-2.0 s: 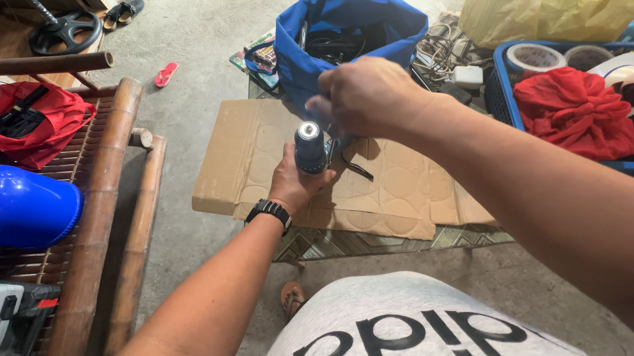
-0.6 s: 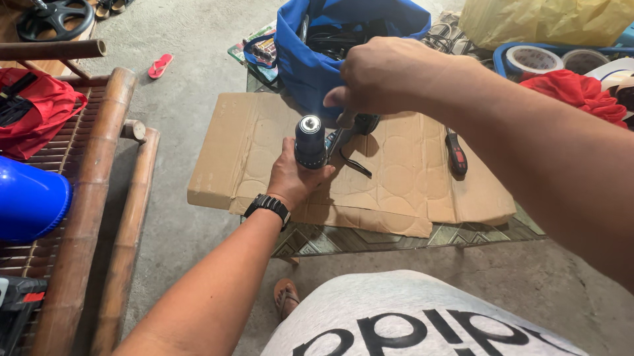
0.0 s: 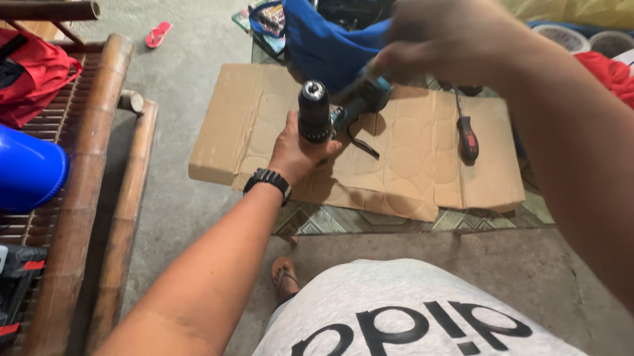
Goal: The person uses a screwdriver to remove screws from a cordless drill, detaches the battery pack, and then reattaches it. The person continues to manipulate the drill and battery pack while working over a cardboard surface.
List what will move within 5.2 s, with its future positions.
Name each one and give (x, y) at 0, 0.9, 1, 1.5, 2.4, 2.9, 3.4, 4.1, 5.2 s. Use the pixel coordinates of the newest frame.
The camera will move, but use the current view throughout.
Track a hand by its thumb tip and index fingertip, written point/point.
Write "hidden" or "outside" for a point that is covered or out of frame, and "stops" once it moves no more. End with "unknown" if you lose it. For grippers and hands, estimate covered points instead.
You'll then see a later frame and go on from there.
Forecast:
olive and orange screwdriver: (367, 75) (376, 124) (374, 123) (367, 119) (336, 113) (337, 119) stops
left hand: (338, 144)/(306, 117) (330, 151)/(310, 120) (331, 151)/(312, 121) (330, 151)/(315, 122) (330, 149)/(312, 121) (335, 152)/(314, 121) (347, 146)/(327, 120) stops
right hand: (385, 64)/(398, 51) (377, 130)/(390, 110) (375, 130)/(388, 109) (370, 125)/(380, 102) (320, 96)/(354, 83) (321, 111)/(355, 91) (326, 119)/(349, 101) (313, 101)/(342, 92) (305, 92)/(357, 102)

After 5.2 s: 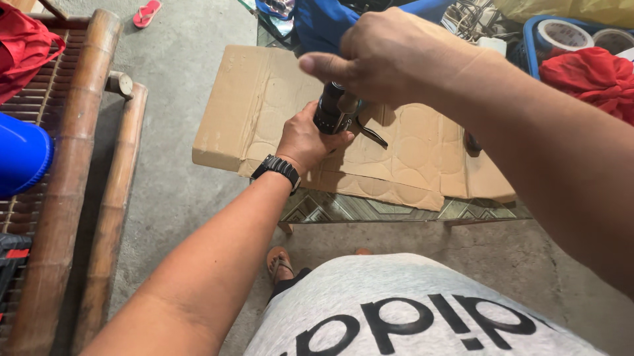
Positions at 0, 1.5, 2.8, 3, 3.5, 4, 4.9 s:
right hand: (321, 73)/(371, 88) (349, 105)/(368, 92) (347, 101)/(372, 89) (346, 109)/(359, 83) (349, 110)/(363, 96) (359, 111)/(361, 95) (339, 86)/(377, 82)

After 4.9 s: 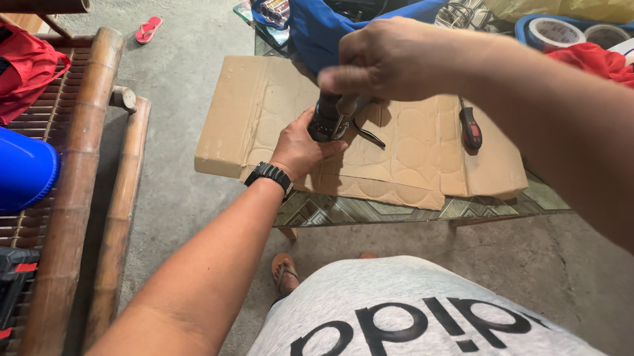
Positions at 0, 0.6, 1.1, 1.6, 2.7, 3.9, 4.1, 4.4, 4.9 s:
teal and black cordless drill: (328, 120) (330, 117) (332, 118) (330, 117) (337, 112) (365, 109) (364, 99) (371, 84) (375, 94)
olive and orange screwdriver: (348, 105) (357, 98) (357, 102) (354, 105) (364, 93) (459, 121) (463, 118) (470, 123) (483, 136)
left hand: (345, 147)/(328, 112) (346, 148)/(329, 113) (346, 149)/(329, 112) (347, 148)/(329, 112) (346, 143)/(331, 107) (381, 129)/(368, 104) (397, 103)/(362, 92) (418, 78)/(371, 68) (401, 96)/(389, 75)
right hand: (331, 89)/(370, 84) (345, 97)/(380, 76) (346, 106)/(363, 83) (352, 108)/(359, 94) (373, 100)/(378, 80) (479, 122)/(466, 128) (483, 121)/(473, 128) (490, 125)/(478, 134) (500, 140)/(489, 148)

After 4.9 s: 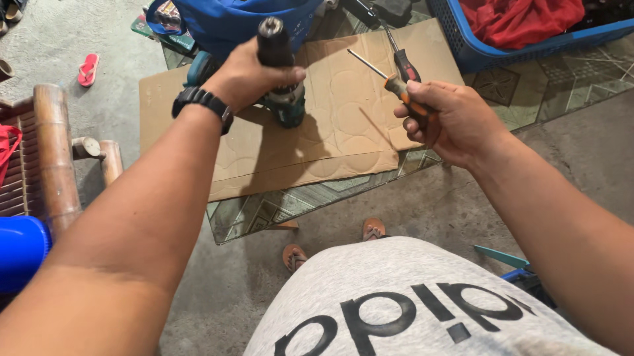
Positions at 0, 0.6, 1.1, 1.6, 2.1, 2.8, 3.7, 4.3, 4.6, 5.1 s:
teal and black cordless drill: (279, 79) (259, 85) (268, 90) (277, 83) (270, 79) (270, 70) (307, 102) (292, 100) stops
olive and orange screwdriver: (396, 87) (369, 65) (335, 70) (311, 56) (240, 27) (281, 42) (329, 71) (301, 87) (294, 89) (309, 102)
left hand: (303, 73)/(288, 52) (262, 70)/(239, 52) (268, 101)/(239, 75) (275, 95)/(252, 64) (262, 102)/(252, 55) (263, 89)/(244, 43) (298, 117)/(288, 92) (294, 121)/(268, 82) stops
right hand: (413, 85)/(407, 97) (380, 72)/(382, 59) (370, 64)/(377, 49) (385, 60)/(394, 44) (349, 25)/(361, 5) (364, 33)/(379, 19) (338, 90)/(341, 75) (312, 115)/(314, 90) (311, 112)/(310, 88) (306, 123)/(306, 115)

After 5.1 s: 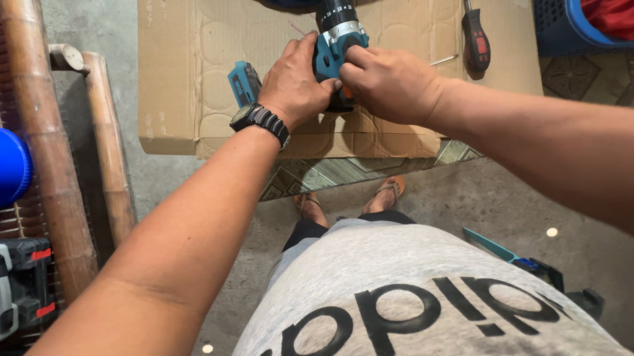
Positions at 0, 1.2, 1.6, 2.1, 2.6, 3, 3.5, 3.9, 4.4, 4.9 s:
teal and black cordless drill: (335, 51) (350, 61) (338, 64) (329, 54) (329, 54) (331, 56) (334, 55) (335, 54) (347, 57) (349, 60)
olive and orange screwdriver: (396, 77) (413, 35) (433, 29) (419, 89) (424, 109) stops
black and red screwdriver: (474, 34) (474, 34) (474, 34) (474, 34) (474, 34) (474, 34) (467, 29) (485, 18) (483, 97) (456, 83)
left hand: (337, 84)/(312, 31) (350, 70)/(348, 42) (344, 84)/(339, 66) (334, 91)/(335, 90) (336, 102)/(337, 98) (337, 97)/(335, 94) (331, 97)/(328, 97) (338, 99)/(337, 92) (343, 79)/(333, 44) (369, 101)/(322, 21)
right hand: (352, 89)/(356, 80) (381, 63)/(381, 52) outside (430, 68)/(456, 47) (423, 65)/(439, 39) (410, 82)/(420, 59) (447, 59)/(469, 33) (468, 46)/(459, 35) (426, 121)/(416, 116) (429, 122)/(427, 99)

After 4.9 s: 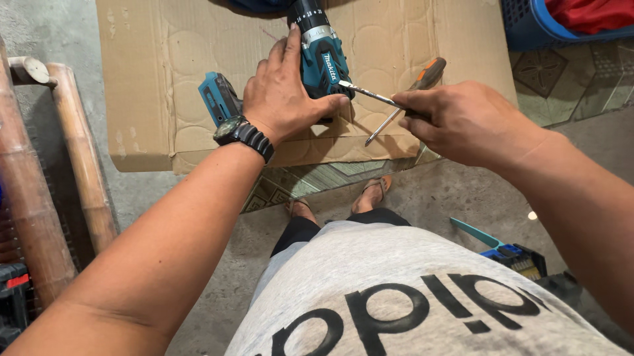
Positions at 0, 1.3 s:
black and red screwdriver: (404, 106) (353, 88)
left hand: (343, 103)/(289, 25) (366, 105)/(302, 39)

